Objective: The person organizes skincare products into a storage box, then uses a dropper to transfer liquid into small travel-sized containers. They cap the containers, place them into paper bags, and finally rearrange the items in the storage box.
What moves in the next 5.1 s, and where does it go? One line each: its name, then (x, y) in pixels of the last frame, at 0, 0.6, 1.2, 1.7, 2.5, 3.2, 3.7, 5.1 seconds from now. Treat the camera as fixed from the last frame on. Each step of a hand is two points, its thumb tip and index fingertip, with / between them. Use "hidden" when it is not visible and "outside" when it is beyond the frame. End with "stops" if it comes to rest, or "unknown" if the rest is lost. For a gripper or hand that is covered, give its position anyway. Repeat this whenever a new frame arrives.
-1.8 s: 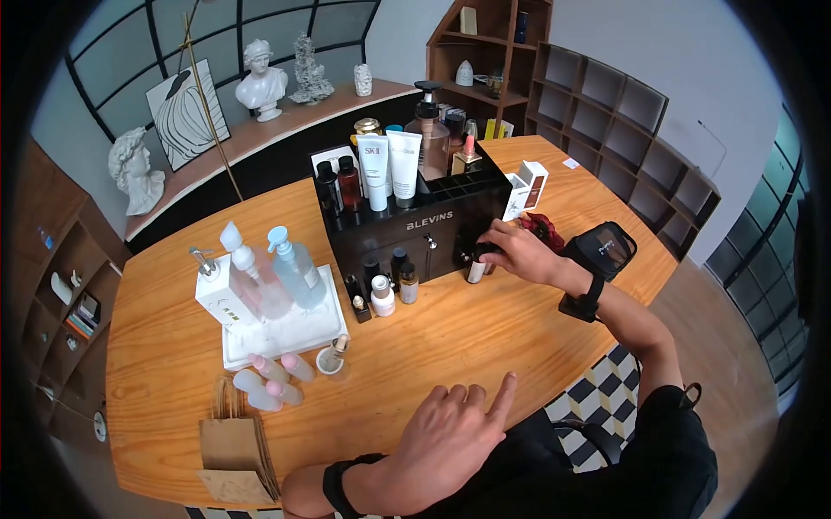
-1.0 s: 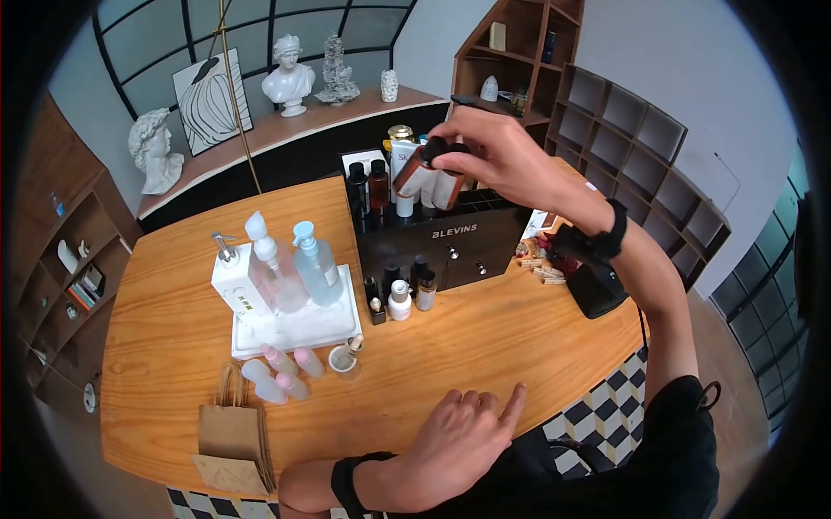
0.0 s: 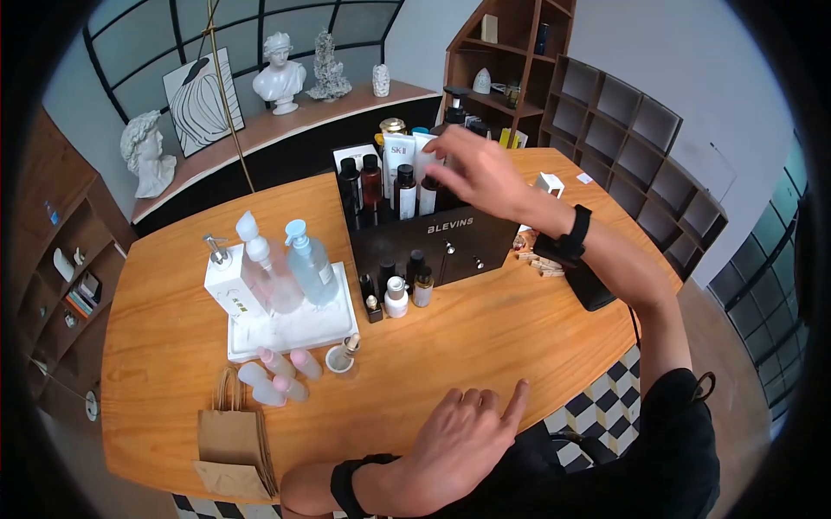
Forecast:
bunch of small white, amber and dark skincare bottles: (406, 287) (406, 287) (404, 291) (414, 302) (376, 189) (383, 198) stops
small dark serum bottle with gold collar: (374, 309) (374, 309) (374, 309) (374, 309) (374, 309) (374, 309) (372, 312) (362, 210)
right hand: (430, 172)/(432, 156) (424, 298)/(389, 280) (422, 293)/(388, 269) (415, 301)/(405, 282) (367, 169)/(378, 154) (373, 157)/(379, 142) (399, 299)/(366, 292) (363, 193)/(351, 184)

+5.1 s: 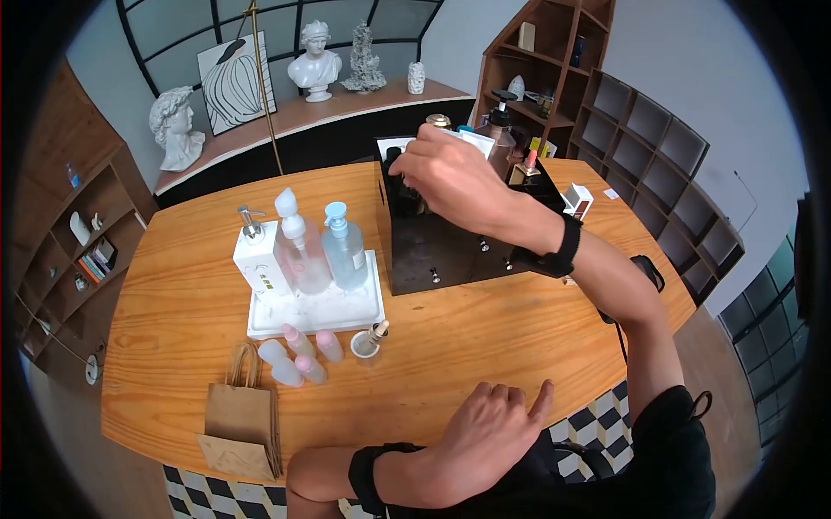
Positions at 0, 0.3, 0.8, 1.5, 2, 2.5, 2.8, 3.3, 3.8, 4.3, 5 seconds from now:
left hand: (508, 430)/(544, 380) (509, 427)/(543, 377) (537, 426)/(550, 375) (579, 413)/(569, 344) (586, 439)/(591, 324) (586, 408)/(583, 312) (605, 414)/(604, 313) (592, 416)/(560, 305) (446, 448)/(426, 413) (330, 409)/(305, 372) (319, 386)/(308, 345)
right hand: (411, 181)/(401, 172) (409, 192)/(402, 183) (409, 382)/(404, 365) (441, 437)/(414, 422) (442, 457)/(410, 443) (498, 439)/(460, 429) (534, 428)/(496, 418) (513, 430)/(484, 412) (453, 337)/(454, 315) (454, 349)/(458, 330) (455, 348)/(452, 327)

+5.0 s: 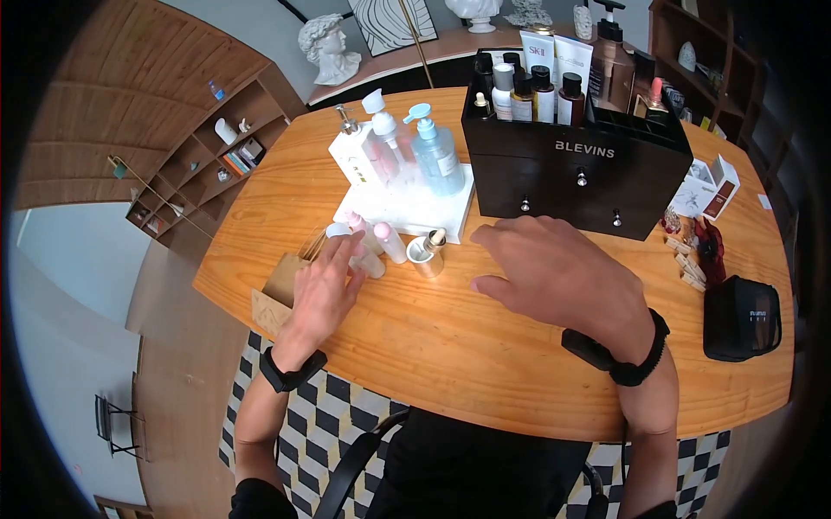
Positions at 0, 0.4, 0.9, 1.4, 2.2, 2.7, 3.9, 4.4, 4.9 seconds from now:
frosted travel bottle: (370, 263) (381, 282) (393, 313) (391, 314) (390, 315) (391, 321) (395, 336) stops
round pink bottle cap: (357, 248) (364, 268) (383, 300) (386, 300) (388, 300) (377, 293) (381, 326) (388, 328) (384, 332)
small paper cup: (425, 256) (425, 256) (425, 256) (422, 255) (442, 284) hidden hidden (429, 287) (429, 287)
glass dropper with gold collar: (432, 241) (432, 241) (432, 241) (428, 242) hidden hidden (408, 286) stops
left hand: (360, 276)/(360, 233) (368, 289)/(366, 242) (387, 328)/(380, 269) (377, 340)/(370, 286) (389, 336)/(385, 292) (395, 329)/(390, 297) (404, 347)/(397, 323) (407, 352)/(398, 325) (405, 354)/(397, 325)
right hand: (483, 279)/(493, 255) (484, 285)/(486, 249) (476, 268)/(477, 224) (430, 260)/(408, 212) (444, 300)/(413, 254) (367, 302)/(394, 296) (380, 341)/(385, 319) (388, 335)/(393, 322) (380, 341)/(381, 320)

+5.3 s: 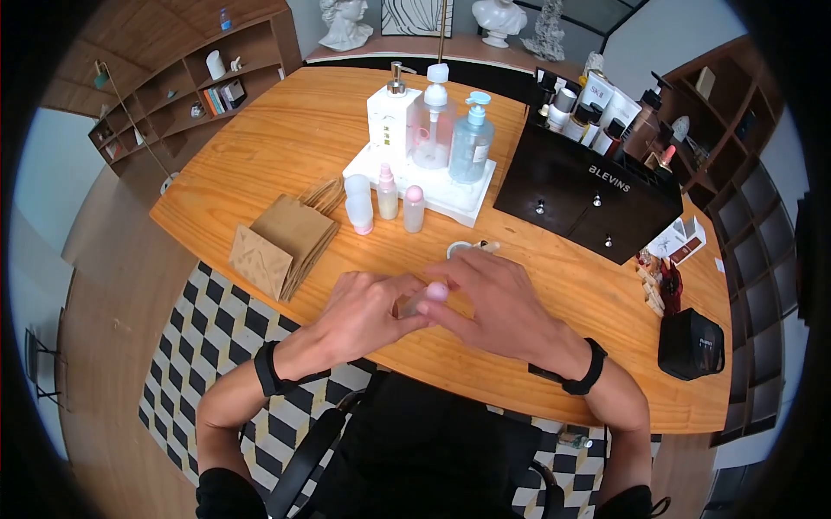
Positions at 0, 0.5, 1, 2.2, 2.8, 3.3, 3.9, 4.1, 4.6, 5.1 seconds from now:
frosted travel bottle: (415, 305) (407, 291) (409, 284) (420, 266) (426, 263) (431, 261) stops
round pink bottle cap: (438, 292) (497, 298) (501, 282) stops
glass dropper with gold collar: (483, 247) (483, 247) (485, 249) (480, 241) (486, 240) (506, 224) (505, 224) (507, 217) (496, 218) (490, 223)
left hand: (429, 320)/(421, 292) (414, 312)/(405, 281) (415, 304)/(405, 273) (425, 287)/(414, 256) (430, 285)/(419, 252) stops
right hand: (437, 298)/(439, 280) (501, 299)/(503, 290) (501, 251)/(503, 246) (477, 231)/(483, 238) (479, 238)/(482, 239) (495, 223)/(500, 222) (498, 225)/(501, 220) (501, 216)/(504, 211) (493, 217)/(494, 212) (488, 217)/(488, 217)

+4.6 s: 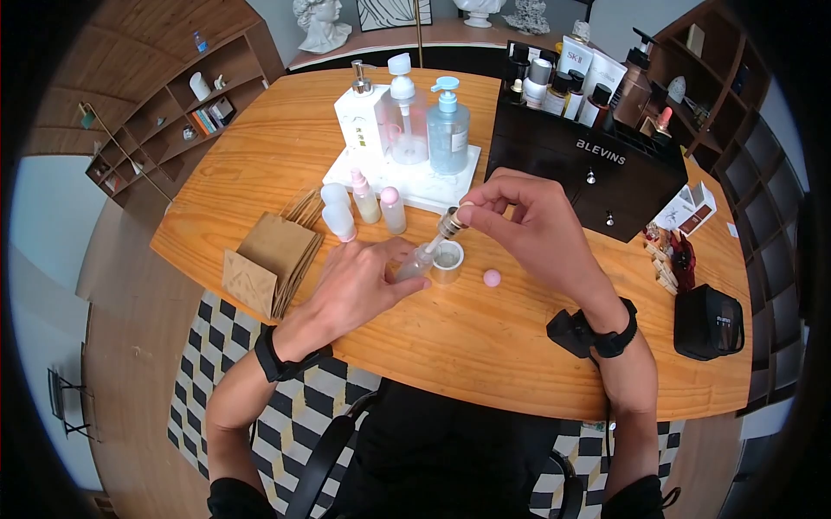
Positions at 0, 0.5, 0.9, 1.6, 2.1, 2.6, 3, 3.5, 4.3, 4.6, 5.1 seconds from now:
frosted travel bottle: (414, 265) (414, 266) (413, 263) (411, 266) (407, 266) (402, 268) (409, 280) (410, 301) (407, 300) (407, 306) (401, 302)
round pink bottle cap: (492, 278) (492, 278) (492, 278) (492, 278) (492, 278) (491, 277) (481, 259) (428, 286) (429, 284) (434, 284) (423, 291)
glass dropper with gold collar: (451, 223) (446, 229) (445, 226) (449, 220) (453, 248) stops
left hand: (422, 287)/(408, 252) (419, 287)/(405, 256) (418, 284)/(405, 255) (416, 287)/(403, 254) (412, 287)/(397, 256) (406, 290)/(393, 258) (412, 302)/(399, 272) (426, 322)/(415, 280) (426, 320)/(417, 279) (426, 322)/(419, 282) (418, 319)/(414, 279)
right hand: (464, 214)/(466, 208) (458, 216)/(460, 214) (456, 218)/(460, 215) (464, 215)/(466, 209) (465, 234)/(465, 229) (491, 277)/(494, 269) (495, 270)/(497, 259) (435, 301)/(432, 284) (437, 298)/(434, 280) (448, 306)/(464, 286) (429, 304)/(441, 283)

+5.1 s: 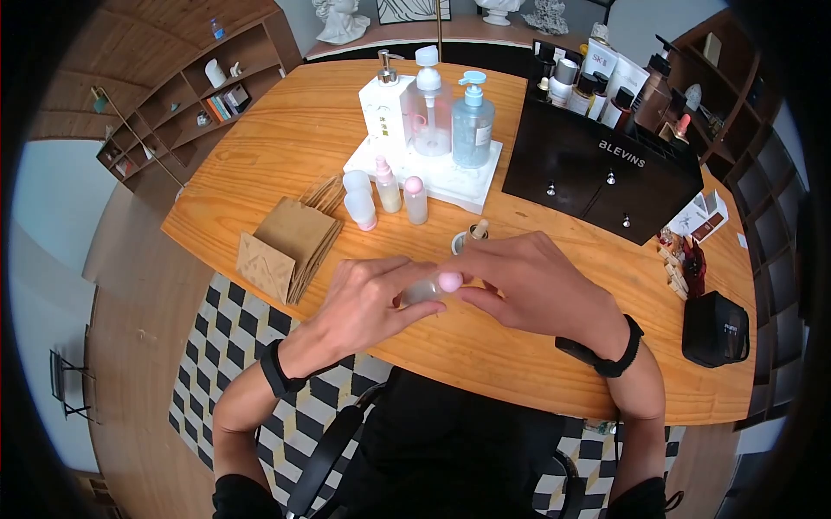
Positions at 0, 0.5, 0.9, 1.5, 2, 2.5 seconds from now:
frosted travel bottle: (423, 291) (427, 294) (423, 297) (414, 304) (428, 304) (434, 263)
round pink bottle cap: (449, 280) (453, 284) (450, 288) (440, 299) (449, 294) (466, 252)
brown paper bag: (287, 247) (287, 247) (287, 247) (287, 247) (289, 239) (226, 233)
left hand: (440, 309)/(437, 269) (439, 312)/(434, 275) (439, 313)/(436, 277) (432, 320)/(427, 284) (300, 266)/(241, 205) (240, 289)/(204, 234)
right hand: (455, 293)/(466, 273) (458, 297)/(463, 279) (461, 304)/(465, 280) (445, 310)/(440, 292) (456, 301)/(463, 292) (467, 271)/(473, 258)

